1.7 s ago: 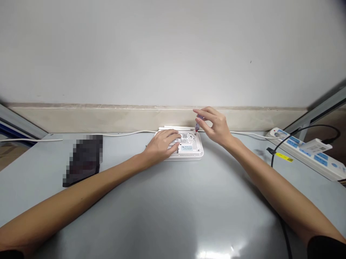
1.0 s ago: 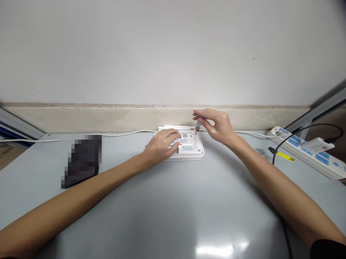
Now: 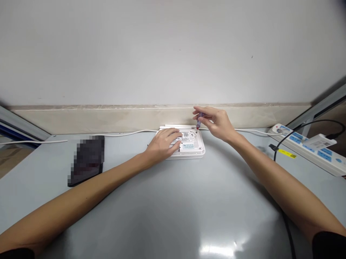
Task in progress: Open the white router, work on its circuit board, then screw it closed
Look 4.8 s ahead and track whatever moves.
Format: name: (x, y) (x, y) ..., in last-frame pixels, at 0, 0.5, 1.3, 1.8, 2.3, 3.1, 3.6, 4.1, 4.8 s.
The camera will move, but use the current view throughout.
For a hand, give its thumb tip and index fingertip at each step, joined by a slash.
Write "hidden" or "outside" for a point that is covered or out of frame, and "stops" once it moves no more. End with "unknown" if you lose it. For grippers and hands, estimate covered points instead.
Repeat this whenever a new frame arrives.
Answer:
left hand: (180, 141)/(183, 137) (179, 141)/(183, 137) (179, 141)/(183, 137) (179, 141)/(183, 137) (179, 143)/(182, 137) (179, 142)/(182, 138) (179, 142)/(182, 137) (171, 132)/(174, 130) (149, 148)/(148, 146)
right hand: (200, 119)/(192, 109) (199, 118)/(193, 107) (201, 118)/(192, 110) (199, 118)/(193, 109) (199, 121)/(194, 113) (200, 120)/(194, 112) (199, 119)/(193, 112) (199, 119)/(193, 114) (196, 125)/(203, 133)

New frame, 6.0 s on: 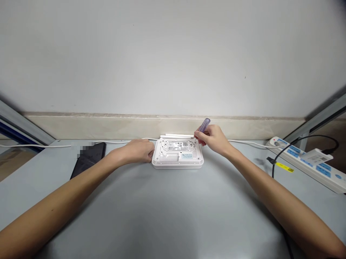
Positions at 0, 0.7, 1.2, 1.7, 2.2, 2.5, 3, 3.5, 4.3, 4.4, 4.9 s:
purple-handled screwdriver: (202, 129) (201, 130) (202, 130) (201, 130) (201, 132) (201, 134) (200, 137) (198, 139) (197, 144) (197, 143) (196, 148)
left hand: (149, 159)/(145, 157) (151, 160)/(146, 158) (148, 155)/(145, 156) (164, 146)/(163, 147) (172, 143)/(171, 143) (175, 145)/(176, 143) (175, 145)/(176, 143) (175, 146)/(175, 142) (175, 144)/(175, 142) (175, 144)/(175, 142) (177, 145)/(176, 144)
right hand: (196, 134)/(197, 141) (196, 134)/(198, 142) (196, 134)/(198, 141) (195, 134)/(197, 141) (193, 134)/(192, 140) (192, 136)/(190, 139) (191, 139)/(187, 140) (191, 142)/(186, 141) (188, 147)/(182, 146) (188, 147)/(182, 146) (187, 151)/(180, 151)

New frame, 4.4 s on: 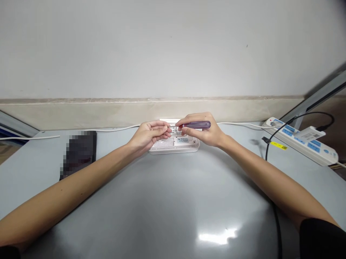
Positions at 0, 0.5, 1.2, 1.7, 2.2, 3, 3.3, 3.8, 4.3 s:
purple-handled screwdriver: (191, 125) (190, 130) (191, 130) (194, 125) (192, 127) (193, 127) (200, 125) (205, 124) (202, 127)
small dark screw: (170, 127) (171, 130) (171, 131) (172, 130) (171, 131) (174, 133) (184, 139) (193, 139) (193, 140)
right hand: (182, 130)/(176, 129) (181, 133)/(174, 135) (182, 133)/(176, 134) (185, 129)/(180, 131) (184, 132)/(179, 133) (186, 134)/(179, 134) (196, 135)/(189, 136) (204, 133)/(197, 136) (196, 134)/(197, 139)

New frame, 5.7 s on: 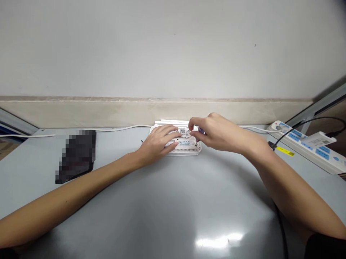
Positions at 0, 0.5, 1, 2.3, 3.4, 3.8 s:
left hand: (176, 143)/(183, 137) (177, 145)/(181, 133) (177, 145)/(179, 133) (176, 144)/(179, 133) (176, 144)/(179, 133) (179, 152)/(179, 132)
right hand: (192, 132)/(191, 134) (194, 131)/(194, 131) (202, 139)/(193, 137) (199, 137)/(196, 136) (204, 136)/(202, 135) (201, 135)/(202, 138)

